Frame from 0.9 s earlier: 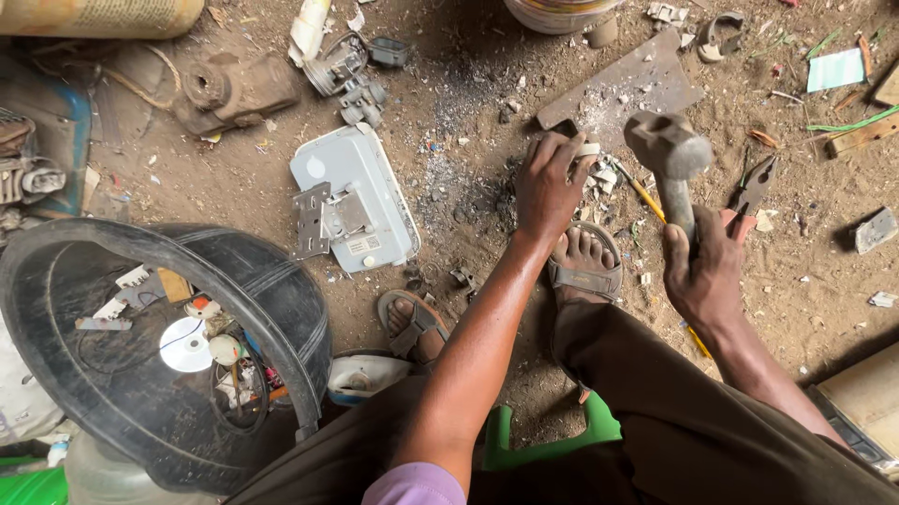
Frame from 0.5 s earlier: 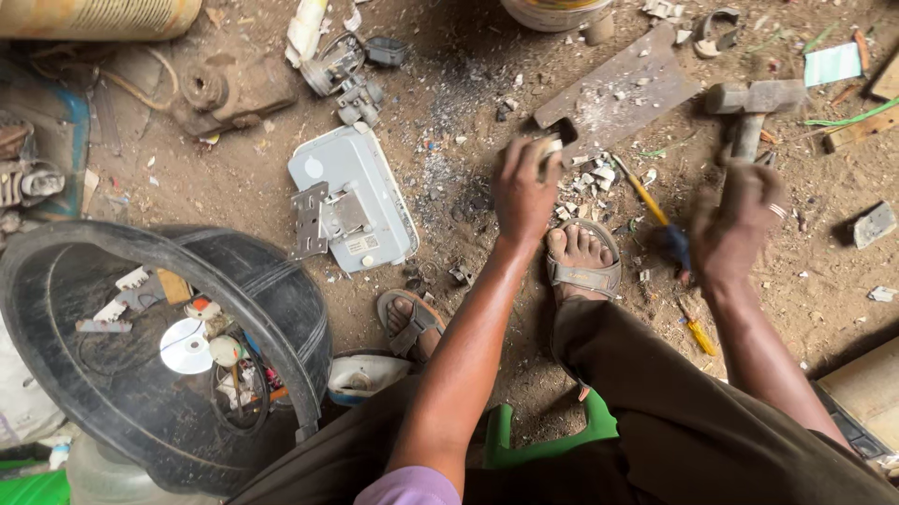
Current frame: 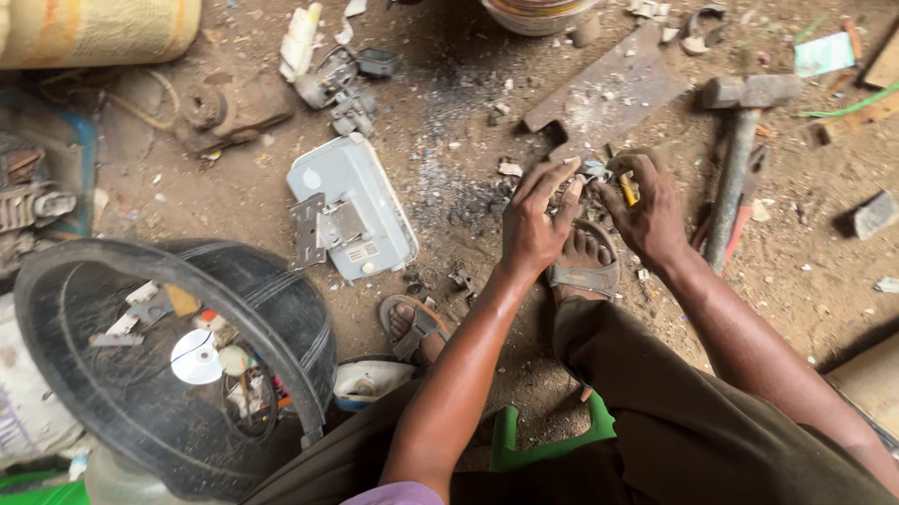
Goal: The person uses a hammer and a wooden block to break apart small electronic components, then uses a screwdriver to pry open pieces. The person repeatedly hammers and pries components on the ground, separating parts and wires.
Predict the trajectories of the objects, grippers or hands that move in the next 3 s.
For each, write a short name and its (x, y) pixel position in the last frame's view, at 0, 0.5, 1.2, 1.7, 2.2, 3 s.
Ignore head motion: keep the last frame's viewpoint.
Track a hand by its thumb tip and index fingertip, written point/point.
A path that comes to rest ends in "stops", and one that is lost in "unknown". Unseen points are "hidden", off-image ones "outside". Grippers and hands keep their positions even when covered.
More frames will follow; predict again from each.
metal club hammer: (744, 126) (744, 126) (767, 126) (615, 166) (625, 156) (696, 148)
small round beige component: (573, 168) (574, 199) (565, 143) (558, 155) (559, 149) (555, 166)
left hand: (573, 192)/(571, 172) (594, 198)/(588, 194) (565, 144)/(561, 137) (560, 155)/(561, 152) (554, 155)/(556, 151) (556, 162)/(558, 156)
right hand: (601, 188)/(614, 168) (619, 193)/(627, 175) (754, 200)/(763, 198) (641, 212)/(646, 185) (648, 214)/(651, 190) (704, 200)/(705, 191)

